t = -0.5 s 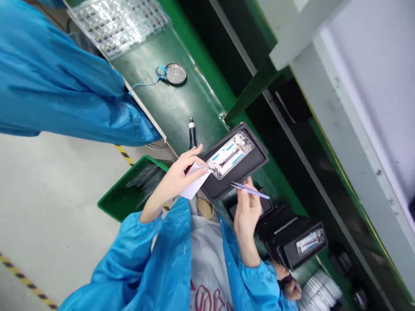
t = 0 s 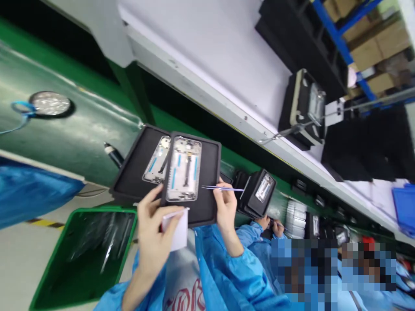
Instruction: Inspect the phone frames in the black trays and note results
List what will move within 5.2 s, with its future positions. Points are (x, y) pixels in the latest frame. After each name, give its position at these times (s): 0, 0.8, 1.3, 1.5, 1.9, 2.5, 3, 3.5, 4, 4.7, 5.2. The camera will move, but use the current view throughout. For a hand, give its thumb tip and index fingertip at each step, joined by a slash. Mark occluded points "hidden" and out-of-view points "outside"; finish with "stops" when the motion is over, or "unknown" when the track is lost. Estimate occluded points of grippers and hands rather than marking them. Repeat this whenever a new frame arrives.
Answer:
purple tweezers: (224, 188) (293, 223) (217, 184) (196, 186) (184, 201) (186, 249) (183, 210) (193, 209) (200, 207) (196, 202) (176, 166)
white sheet of dot stickers: (176, 229) (242, 216) (179, 220) (163, 225) (135, 233) (135, 241) (135, 236) (144, 231) (145, 231) (145, 228) (146, 203)
black tray with phone frame: (191, 177) (264, 198) (264, 198) (264, 198) (264, 198) (264, 198) (264, 198) (264, 198) (264, 198) (264, 198) hidden
left hand: (179, 208)/(183, 210) (253, 206)/(249, 208) (189, 200)/(186, 195) (172, 204)/(169, 200) (143, 209)/(145, 210) (139, 214)/(145, 216) (141, 212)/(143, 212) (150, 208)/(151, 208) (150, 209)/(153, 209) (152, 206)/(153, 207) (145, 196)/(152, 199)
right hand: (214, 187)/(215, 188) (290, 205)/(285, 205) (210, 189)/(208, 180) (185, 195)/(187, 183) (161, 207)/(163, 200) (174, 229)/(151, 234) (163, 210)/(168, 206) (169, 211)/(172, 206) (174, 209)/(171, 204) (171, 206)/(169, 203) (158, 171)/(169, 170)

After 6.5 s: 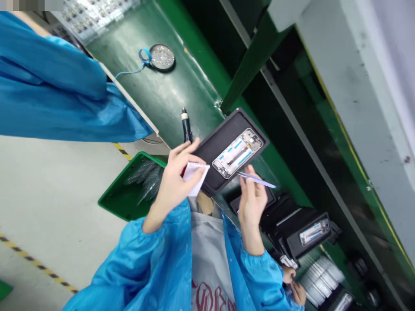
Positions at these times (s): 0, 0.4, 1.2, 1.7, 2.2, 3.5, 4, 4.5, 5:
purple tweezers: (257, 180) (259, 193) (338, 286) outside outside outside (230, 174) (222, 174) (224, 178)
white sheet of dot stickers: (195, 178) (206, 191) (305, 256) (293, 268) (278, 296) (258, 281) (195, 193) (194, 192) (192, 192)
black tray with phone frame: (230, 152) (228, 160) (311, 246) (313, 242) stops
left hand: (201, 165)/(204, 165) (212, 172)/(211, 173) (316, 264)/(314, 262) (313, 254)/(298, 238) (294, 256)/(299, 264) (269, 247)/(277, 258) (196, 188)/(203, 190) stops
right hand: (248, 175)/(247, 174) (250, 186)/(244, 182) (346, 274)/(333, 270) (360, 286)/(357, 276) (341, 293)/(370, 303) (329, 286)/(340, 287) (211, 173)/(216, 173) (204, 174)/(209, 174) (209, 179)/(213, 177)

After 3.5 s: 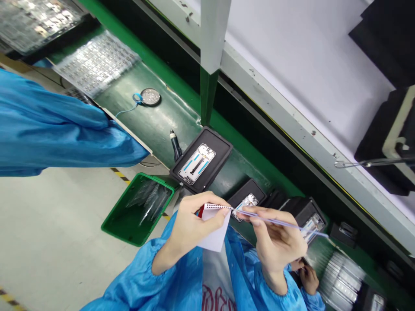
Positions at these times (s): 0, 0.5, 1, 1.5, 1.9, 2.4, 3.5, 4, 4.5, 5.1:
purple tweezers: (279, 222) (206, 169) (201, 171) (203, 174) (220, 178) (272, 230) (217, 224) (217, 222) (217, 227) (217, 228)
white sheet of dot stickers: (215, 227) (182, 192) (181, 192) (179, 190) (172, 181) (231, 223) (195, 219) (192, 219) (192, 222) (191, 223)
black tray with phone frame: (202, 161) (202, 161) (202, 161) (202, 161) (202, 162) (254, 205) (247, 207) stops
left hand: (223, 205)/(229, 211) (182, 187)/(188, 188) (181, 187)/(187, 188) (180, 186)/(185, 187) (178, 169)/(179, 172) (236, 215)/(238, 219) (199, 207)/(200, 208) (197, 207)/(198, 211) (198, 210)/(198, 215) (199, 212)/(198, 217)
right hand: (252, 213)/(258, 211) (190, 170)/(196, 172) (186, 173)/(192, 174) (191, 176)/(195, 176) (211, 173)/(212, 174) (267, 221)/(265, 216) (206, 219)/(208, 219) (206, 215)/(208, 215) (206, 217)/(206, 219) (206, 218)/(206, 221)

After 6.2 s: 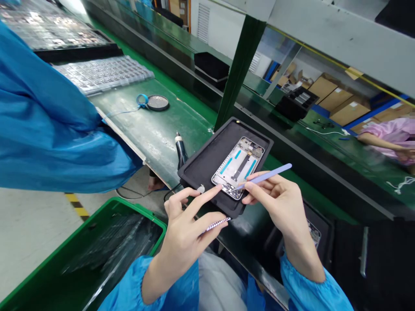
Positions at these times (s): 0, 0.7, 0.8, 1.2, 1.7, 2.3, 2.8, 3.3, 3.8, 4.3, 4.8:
purple tweezers: (265, 177) (265, 179) (265, 181) (277, 197) (291, 203) (270, 207) (365, 275) hidden outside outside outside
white sheet of dot stickers: (217, 225) (216, 224) (216, 224) (186, 202) (197, 217) (196, 218) (253, 257) (298, 287) outside outside outside
black tray with phone frame: (227, 166) (227, 166) (227, 166) (226, 167) (226, 166) (227, 170) (278, 216) (320, 254) (314, 246) stops
left hand: (221, 212)/(223, 220) (220, 211)/(224, 220) (219, 213)/(223, 221) (190, 179)/(186, 186) (201, 183)/(194, 185) (196, 186)/(188, 188) unknown
right hand: (244, 179)/(246, 180) (240, 183)/(244, 182) (243, 184)/(247, 183) (260, 190)/(255, 187) (272, 195)/(270, 190) (248, 204)/(243, 202) (404, 305)/(327, 254) outside outside/(337, 299) outside outside

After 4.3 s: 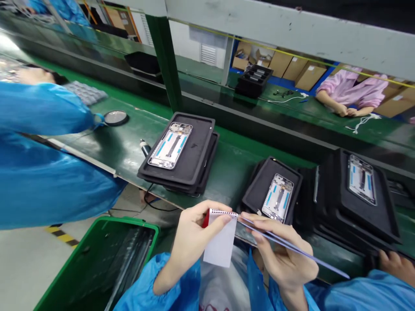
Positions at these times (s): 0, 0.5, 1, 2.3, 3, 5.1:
purple tweezers: (292, 247) (289, 253) (281, 232) (177, 138) (178, 141) (330, 249)
white sheet of dot stickers: (220, 238) (217, 238) (212, 235) (155, 191) (155, 191) (259, 225)
black tray with phone frame: (178, 149) (178, 149) (178, 149) (178, 149) (178, 149) (280, 200)
left hand: (229, 213)/(229, 212) (227, 212)/(229, 213) (220, 212)/(224, 213) (156, 177)/(162, 178) (156, 177)/(163, 179) (272, 212)/(255, 210)
right hand: (248, 228)/(250, 222) (246, 227)/(242, 227) (244, 220)/(241, 218) (154, 149)/(166, 154) (152, 149)/(166, 154) (310, 230)/(312, 227)

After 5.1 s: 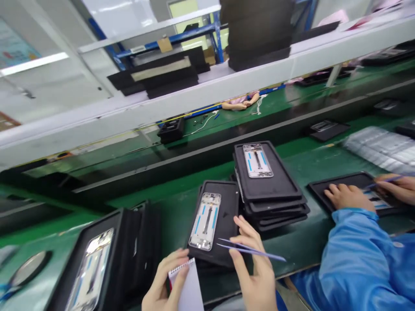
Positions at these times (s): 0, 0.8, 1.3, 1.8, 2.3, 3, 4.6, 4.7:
purple tweezers: (253, 251) (216, 289) (258, 283) (212, 307) (194, 308) (60, 273) (86, 263) (113, 255)
white sheet of dot stickers: (186, 285) (173, 309) outside outside outside outside outside hidden
black tray with phone frame: (214, 222) (210, 214) stops
black tray with phone frame: (88, 266) (88, 266) (88, 266) (88, 266) (88, 266) (88, 266) (88, 266) (81, 275)
left hand: (186, 260)/(188, 261) (180, 269)/(184, 265) (174, 279)/(181, 284) (171, 279)/(179, 289) (157, 289)/(168, 292) outside outside unknown
right hand: (232, 244)/(228, 241) (193, 279)/(183, 279) (275, 230)/(284, 230) (182, 296)/(169, 303) (173, 298)/(154, 310) outside/(60, 298) (72, 280)/(68, 283) (85, 276)/(98, 268)

